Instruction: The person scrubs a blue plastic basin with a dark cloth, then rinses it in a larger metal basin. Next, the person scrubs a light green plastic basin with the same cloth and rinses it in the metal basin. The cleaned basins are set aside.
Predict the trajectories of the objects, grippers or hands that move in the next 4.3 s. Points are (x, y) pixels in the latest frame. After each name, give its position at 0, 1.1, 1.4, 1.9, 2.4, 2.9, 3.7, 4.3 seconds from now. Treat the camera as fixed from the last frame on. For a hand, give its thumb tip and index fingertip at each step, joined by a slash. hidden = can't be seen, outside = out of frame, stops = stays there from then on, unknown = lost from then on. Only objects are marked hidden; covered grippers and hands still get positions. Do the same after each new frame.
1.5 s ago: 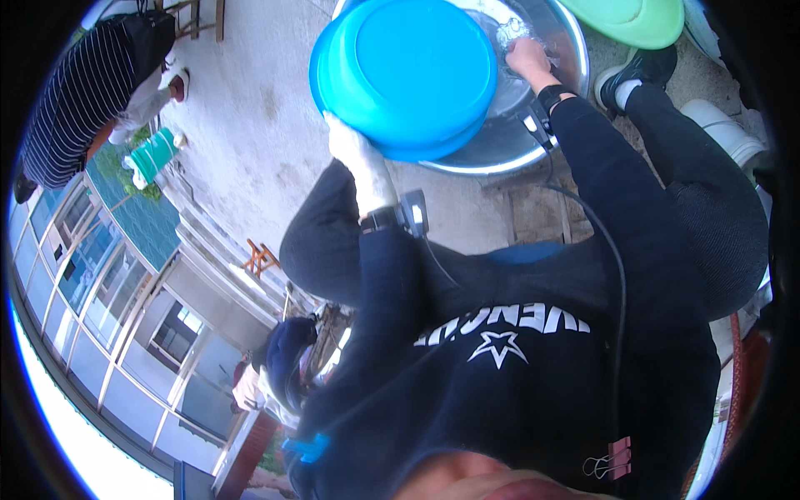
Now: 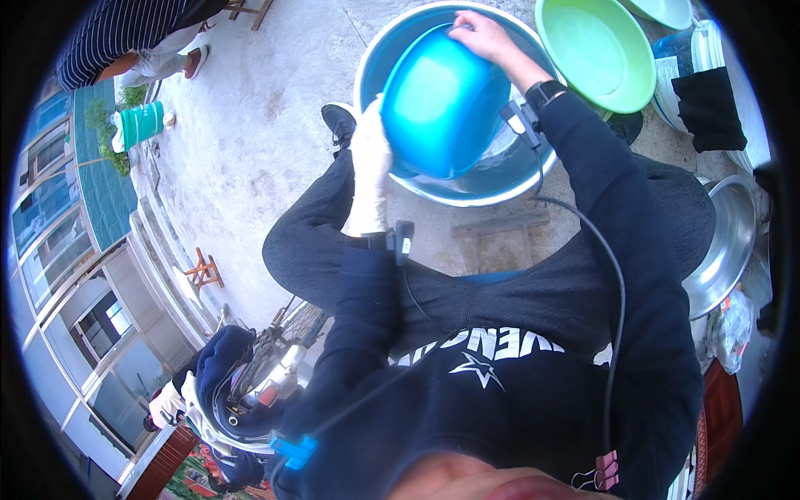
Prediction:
blue plastic basin: (444, 102) (429, 111) (433, 113) (441, 110) (436, 99) (421, 106) (400, 103) (410, 103)
small dark scrubbing cloth: (455, 27) (469, 65) (487, 69) (487, 63) (406, 66) (438, 50) (510, 83) (417, 60)
left hand: (374, 109)/(382, 103) (360, 106)/(377, 120) (368, 108)/(375, 118) (376, 95)/(385, 117) (389, 42)/(395, 67) (344, 93)/(359, 108) (327, 114)/(346, 122) (334, 106)/(357, 121)
right hand: (447, 32)/(454, 27) (467, 75)/(470, 65) (485, 69)/(489, 67) (487, 55)/(492, 62) (392, 89)/(396, 70) (426, 50)/(442, 42) (499, 92)/(512, 84) (423, 64)/(421, 50)

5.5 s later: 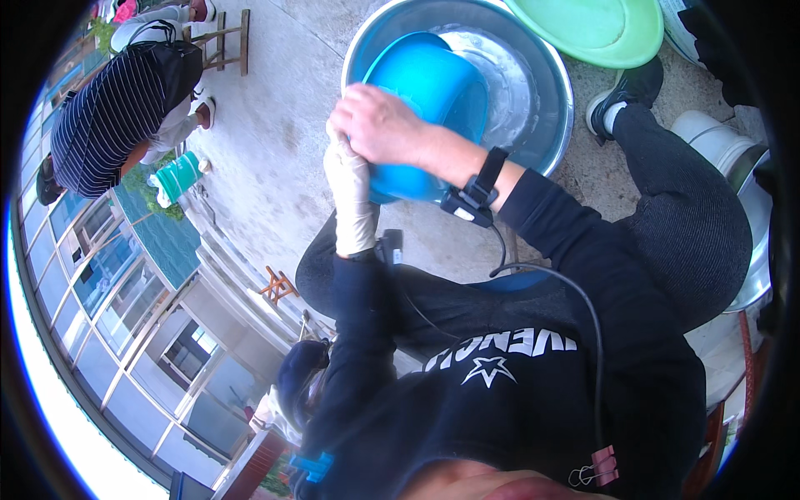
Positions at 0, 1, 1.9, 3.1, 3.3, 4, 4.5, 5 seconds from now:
blue plastic basin: (422, 112) (408, 121) (399, 120) (409, 121) (400, 127) (387, 81) (367, 6) (381, 6)
small dark scrubbing cloth: hidden (427, 60) (520, 86) hidden hidden (508, 125) stops
left hand: (330, 133)/(351, 126) (337, 147)/(365, 156) (319, 153)/(342, 144) (322, 142)/(355, 149) (353, 136)/(373, 144) (400, 141)/(377, 115) (296, 100)/(305, 86) (312, 88)/(325, 74)
right hand: (355, 123)/(348, 116) (419, 75)/(418, 62) (510, 86)/(516, 87) (482, 36)/(484, 40) (484, 41)/(490, 58) (482, 70)/(481, 72) (480, 52)/(487, 58) (494, 54)/(489, 51)

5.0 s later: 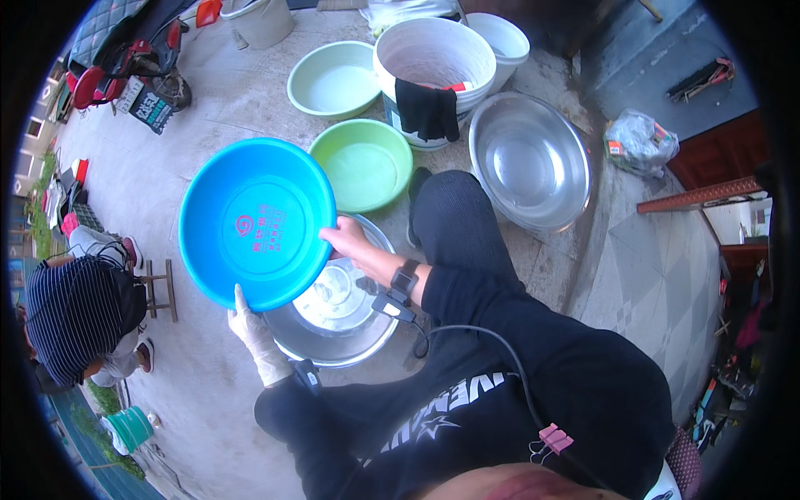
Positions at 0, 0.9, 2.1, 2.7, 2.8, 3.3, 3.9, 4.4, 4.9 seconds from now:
blue plastic basin: (258, 225) (436, 33) (440, 44) stops
bright green plastic basin: (361, 165) (361, 165) (357, 168) (321, 167) (304, 173) (242, 190) (275, 164) stops
pale gray-green plastic basin: (335, 79) (335, 79) (335, 79) (335, 79) (335, 79) (335, 79) (335, 79) (299, 84) (224, 231)
left hand: (232, 287)/(238, 283) (286, 280)/(293, 279) (305, 293)/(302, 286) (283, 284)/(284, 281) (287, 283)/(286, 279) (271, 282)/(265, 275) (270, 290)/(258, 287) (283, 295)/(269, 286) (222, 310)/(220, 309)
right hand: (319, 230)/(317, 231) (459, 67)/(463, 68) (410, 170)/(419, 170) (379, 136)/(379, 135) (367, 136)/(366, 136) (292, 165)/(295, 168) (333, 156)/(341, 164) (360, 92)/(367, 94) (309, 229)/(306, 225)

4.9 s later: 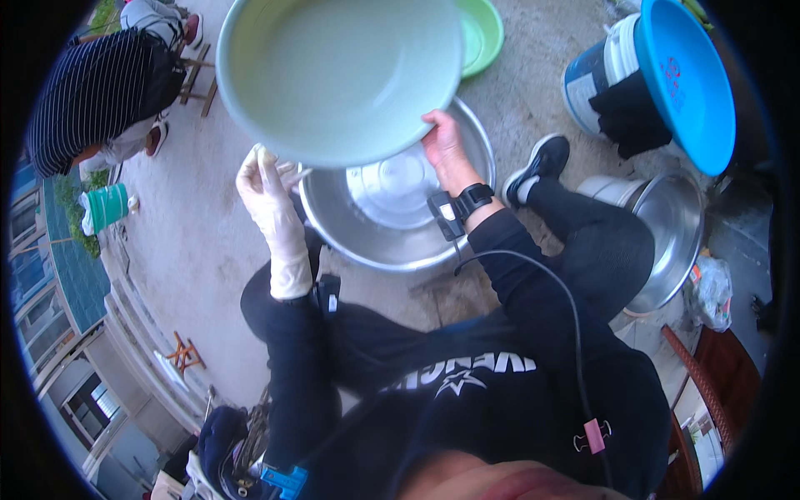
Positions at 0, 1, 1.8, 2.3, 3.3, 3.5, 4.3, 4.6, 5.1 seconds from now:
small dark scrubbing cloth: (431, 195) (423, 189) (378, 219) (390, 225) (398, 176) (365, 232) (407, 199) (397, 208) (375, 240)
pale gray-green plastic basin: (340, 69) (357, 176) (359, 176) (365, 174) (373, 182) (384, 187) (385, 188) (386, 187) (378, 172)
left hand: (271, 158)/(267, 151) (327, 204)/(324, 221) (336, 210)/(334, 221) (337, 201)/(335, 209) (350, 235)/(335, 225) (336, 229)/(335, 224) (345, 239)/(347, 238) (345, 237)/(348, 236) (346, 237)/(339, 233)
right hand: (426, 112)/(423, 103) (424, 196)/(424, 178) (394, 220)/(379, 207) (406, 231)/(391, 221) (400, 194)/(390, 183) (377, 235)/(363, 222) (400, 226)/(394, 219) (405, 221)/(398, 214) (388, 229)/(379, 227)

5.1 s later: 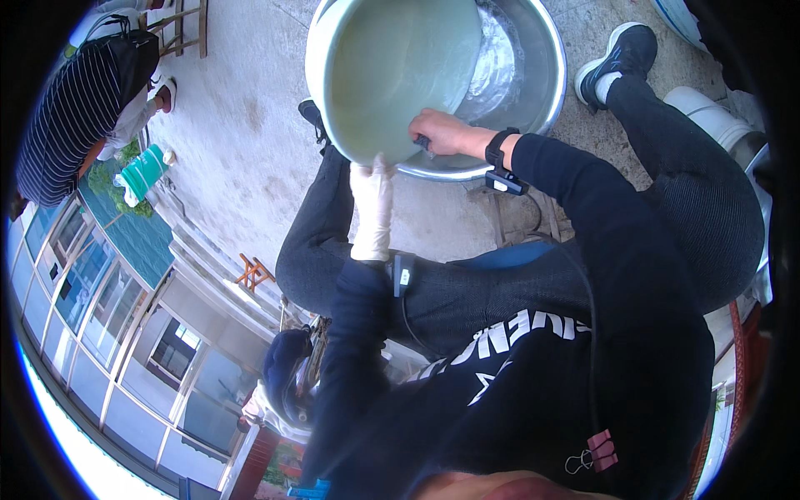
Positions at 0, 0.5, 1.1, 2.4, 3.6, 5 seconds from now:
small dark scrubbing cloth: (422, 141) (428, 117) (427, 114) (446, 64) hidden (394, 33)
pale gray-green plastic basin: (396, 75) (396, 71) (385, 70) (369, 80) (368, 75) (371, 88)
left hand: (380, 149)/(374, 144) (382, 148)/(377, 141) (366, 150)/(356, 146) (337, 140)/(334, 139) (345, 144)/(322, 145) (356, 146)/(343, 135)
right hand: (436, 128)/(425, 127) (444, 113)/(434, 111) (443, 115)/(434, 115) (455, 72)/(444, 70) (465, 82)/(454, 73) (395, 34)/(392, 18)

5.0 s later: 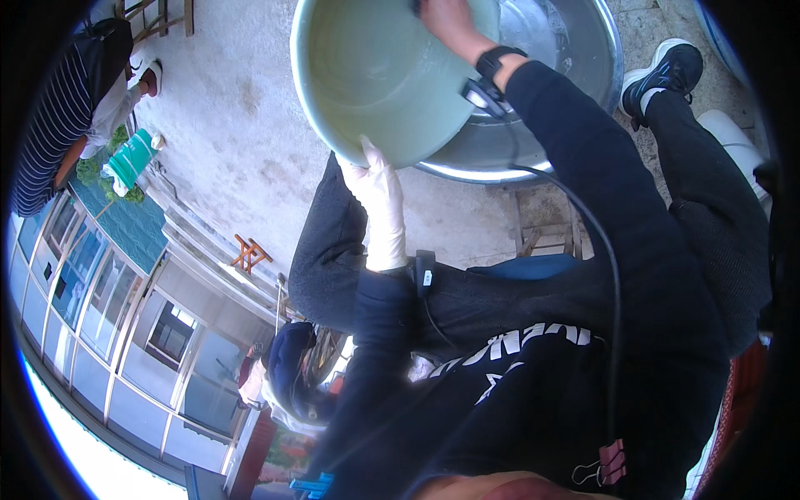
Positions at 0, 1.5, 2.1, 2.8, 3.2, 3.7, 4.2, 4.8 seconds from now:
small dark scrubbing cloth: (418, 7) (420, 110) (448, 107) (455, 156) (425, 141) (475, 59) outside outside
pale gray-green plastic basin: (392, 72) (413, 42) (435, 49) (453, 67) (474, 73) (466, 131) (433, 86) (422, 83)
left hand: (374, 141)/(357, 127) (389, 149)/(377, 137) (374, 132)/(374, 129) (340, 90)/(297, 74) (389, 106)/(334, 76) (385, 131)/(325, 101) (356, 108)/(308, 86) (363, 123)/(309, 88)
right hand: (418, 9)/outside (432, 114)/(413, 107) (456, 110)/(437, 109) (444, 182)/(453, 159) (411, 169)/(427, 143) (420, 165)/(429, 149) (511, 10)/(509, 2) outside

